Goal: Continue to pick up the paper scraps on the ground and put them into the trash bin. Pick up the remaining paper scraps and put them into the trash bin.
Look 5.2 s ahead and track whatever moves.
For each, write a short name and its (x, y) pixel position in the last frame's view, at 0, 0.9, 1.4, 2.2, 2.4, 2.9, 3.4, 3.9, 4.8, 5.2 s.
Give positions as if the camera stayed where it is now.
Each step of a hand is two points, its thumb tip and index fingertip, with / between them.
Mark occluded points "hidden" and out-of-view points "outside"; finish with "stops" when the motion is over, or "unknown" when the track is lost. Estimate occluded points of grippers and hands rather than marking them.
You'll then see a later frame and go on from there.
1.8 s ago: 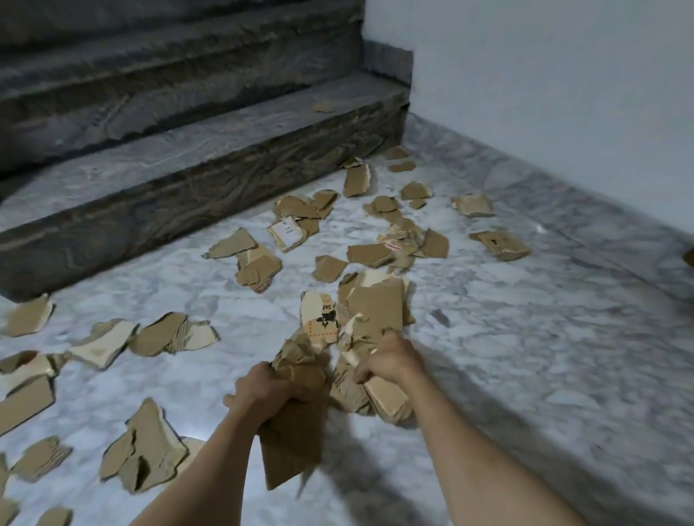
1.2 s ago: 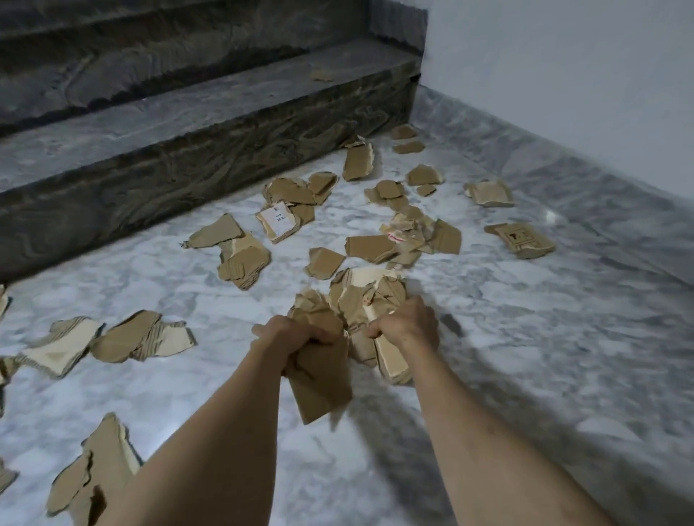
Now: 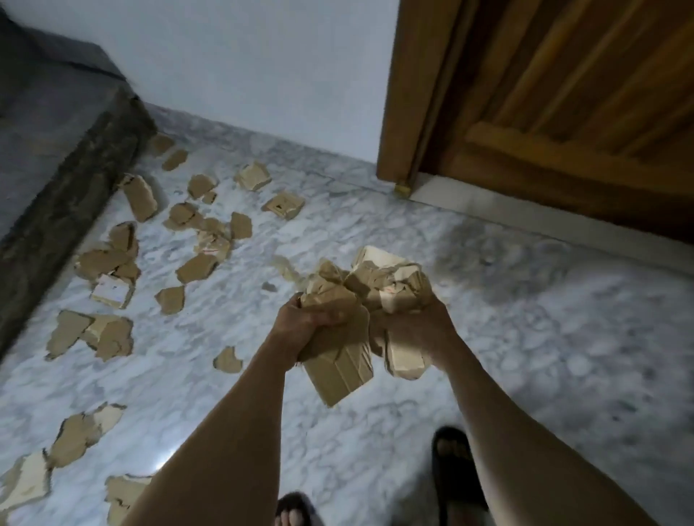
bunch of brown cardboard scraps with a large flat piece: (334, 336) outside outside outside outside hidden hidden hidden hidden hidden
bunch of brown and cream cardboard scraps: (395, 307) outside outside outside outside hidden hidden hidden hidden hidden

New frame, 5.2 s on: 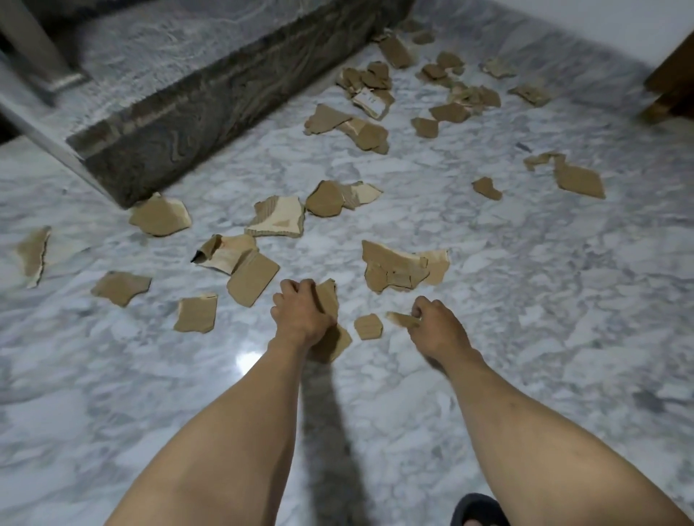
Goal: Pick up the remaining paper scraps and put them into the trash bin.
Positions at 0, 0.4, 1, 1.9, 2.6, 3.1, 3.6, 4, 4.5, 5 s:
stack of flat brown cardboard scraps: (325, 325) (322, 323) (315, 318) (315, 314) (273, 276) (272, 281) (276, 285) (275, 294) (117, 304) (142, 302)
bunch of ragged torn cardboard scraps: (403, 320) (390, 324) (359, 328) (363, 315) (379, 271) (428, 275) (381, 285) (351, 288) (200, 296) (177, 313)
left hand: (332, 317)/(311, 286) (333, 317)/(307, 302) (323, 311)/(298, 302) (323, 306)/(298, 301) (285, 276)/(242, 261) (288, 281)/(252, 266) (289, 282)/(247, 265) (285, 289)/(254, 273) (132, 284)/(105, 294) (152, 293)/(109, 287)
right hand: (418, 325)/(415, 319) (402, 323)/(397, 322) (360, 349)/(360, 321) (362, 327)/(358, 309) (379, 270)/(382, 264) (424, 292)/(435, 258) (377, 302)/(379, 279) (345, 304)/(351, 287) (193, 316)/(206, 278) (180, 317)/(184, 295)

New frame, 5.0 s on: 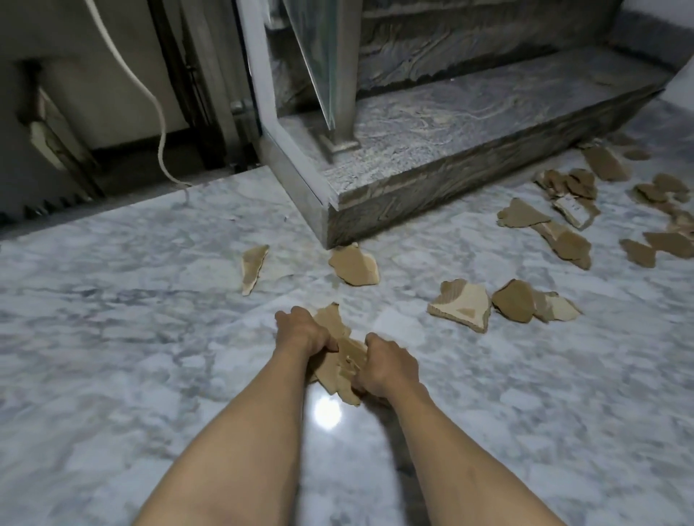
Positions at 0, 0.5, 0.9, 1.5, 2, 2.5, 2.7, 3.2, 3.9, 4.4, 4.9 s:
stack of flat brown cardboard scraps: (327, 347) (338, 347) (340, 337) (273, 284) (274, 273) (290, 269) (304, 281) (361, 286) (376, 322) (462, 311) (536, 314)
bunch of ragged torn cardboard scraps: (354, 371) (393, 329) (379, 294) (343, 274) (342, 277) (400, 279) (455, 294) (460, 305) (509, 310) (531, 290) (625, 310)
left hand: (341, 343)/(303, 319) (344, 343)/(321, 323) (331, 325)/(320, 312) (282, 281)/(272, 283) (279, 265)/(256, 259) (305, 267)/(287, 249) (314, 280)/(297, 263) (371, 283)/(367, 276) (394, 322)/(375, 298) (480, 307)/(458, 295) (552, 309)/(516, 292)
right hand: (360, 379)/(368, 356) (389, 337)/(396, 323) (373, 304)/(383, 287) (341, 284)/(359, 249) (339, 287)/(365, 255) (385, 285)/(397, 256) (446, 303)/(457, 261) (457, 318)/(466, 279) (491, 309)/(525, 289) (521, 283)/(540, 275) (610, 302)/(605, 307)

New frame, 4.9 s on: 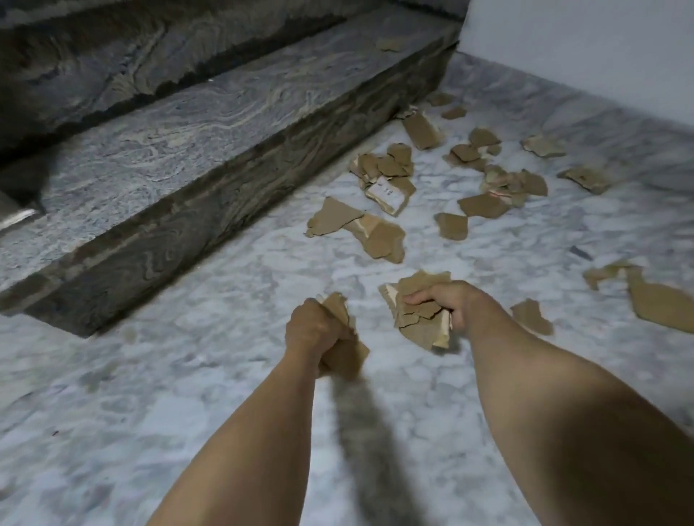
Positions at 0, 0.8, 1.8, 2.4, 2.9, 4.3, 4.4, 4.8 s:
stack of flat brown cardboard scraps: (340, 338) (397, 278) (390, 234) (403, 261) (350, 208) (550, 256) (581, 267) (572, 254)
bunch of ragged torn cardboard scraps: (420, 309) (518, 325) (451, 223) (443, 237) (423, 193) (661, 296) (667, 313) (648, 308)
left hand: (350, 331)/(321, 316) (414, 275)/(386, 256) (400, 227)/(385, 217) (403, 233)/(391, 222) (363, 201)/(344, 205) (567, 250)/(552, 243) (599, 261)/(581, 254) (590, 250)/(569, 245)
right hand: (396, 310)/(410, 306) (500, 312)/(556, 301) (433, 219)/(456, 208) (427, 235)/(476, 208) (408, 184)/(431, 175) (641, 277)/(677, 298) (641, 285)/(678, 311) (647, 290)/outside

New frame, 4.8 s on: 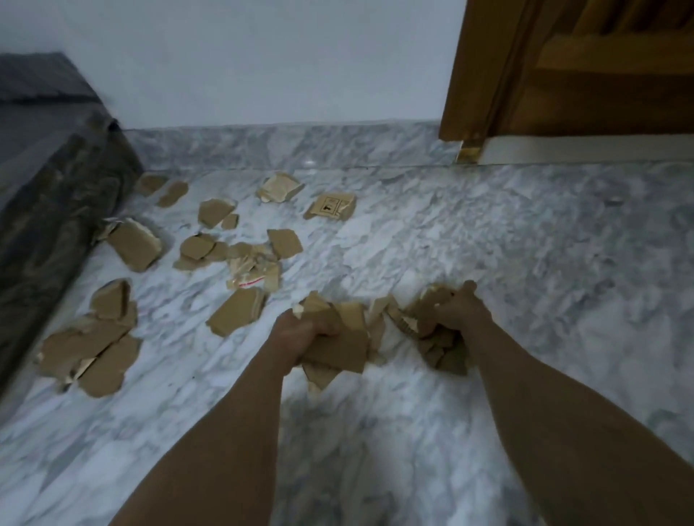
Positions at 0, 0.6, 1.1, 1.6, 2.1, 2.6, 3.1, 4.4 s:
stack of flat brown cardboard scraps: (334, 338) (248, 323) (209, 317) (167, 332) (112, 330) (81, 356) (55, 359) (5, 410)
bunch of ragged torn cardboard scraps: (436, 328) (344, 296) (256, 264) (258, 287) (195, 290) (140, 341) (141, 330) (129, 331)
left hand: (344, 329)/(330, 323) (256, 308)/(236, 308) (200, 295)/(195, 297) (156, 324)/(136, 335) (111, 315)/(99, 313) (92, 339)/(88, 333) (61, 346)/(58, 348) (11, 394)/(18, 394)
right hand: (423, 316)/(469, 288) (323, 292)/(342, 280) (218, 263)/(262, 245) (223, 296)/(275, 256) (179, 297)/(193, 282) (106, 358)/(146, 294) (120, 344)/(121, 315) (120, 345)/(111, 303)

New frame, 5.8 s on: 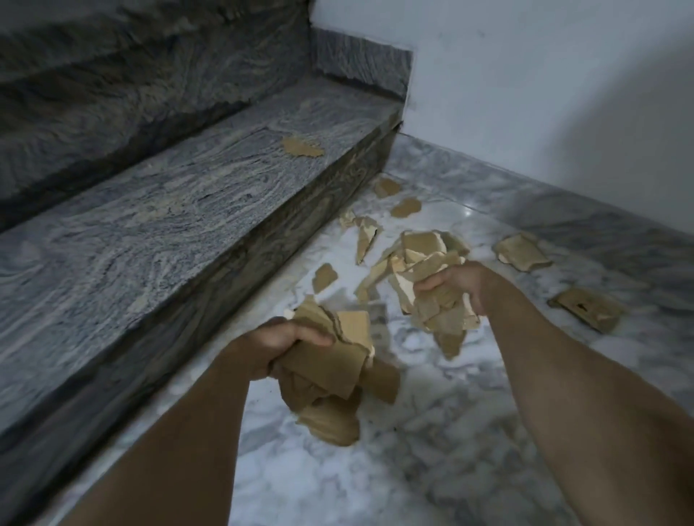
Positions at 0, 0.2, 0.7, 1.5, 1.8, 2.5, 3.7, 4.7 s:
stack of flat brown cardboard scraps: (325, 356) (337, 403) (344, 405) (348, 294) (362, 313) (409, 400) (523, 272) (532, 271)
bunch of ragged torn cardboard scraps: (432, 291) (443, 332) (432, 337) (412, 291) (435, 305) (501, 322) (599, 309) (592, 316)
left hand: (334, 341)/(327, 342) (354, 387)/(324, 369) (366, 392)/(326, 368) (365, 282)/(334, 262) (375, 301)/(348, 285) (417, 361)/(385, 345) (556, 254)/(496, 240) (561, 270)/(525, 241)
right hand: (406, 288)/(433, 279) (425, 340)/(462, 321) (415, 358)/(433, 326) (395, 295)/(437, 252) (416, 310)/(437, 293) (492, 334)/(532, 309) (601, 279)/(610, 306) (586, 322)/(616, 308)

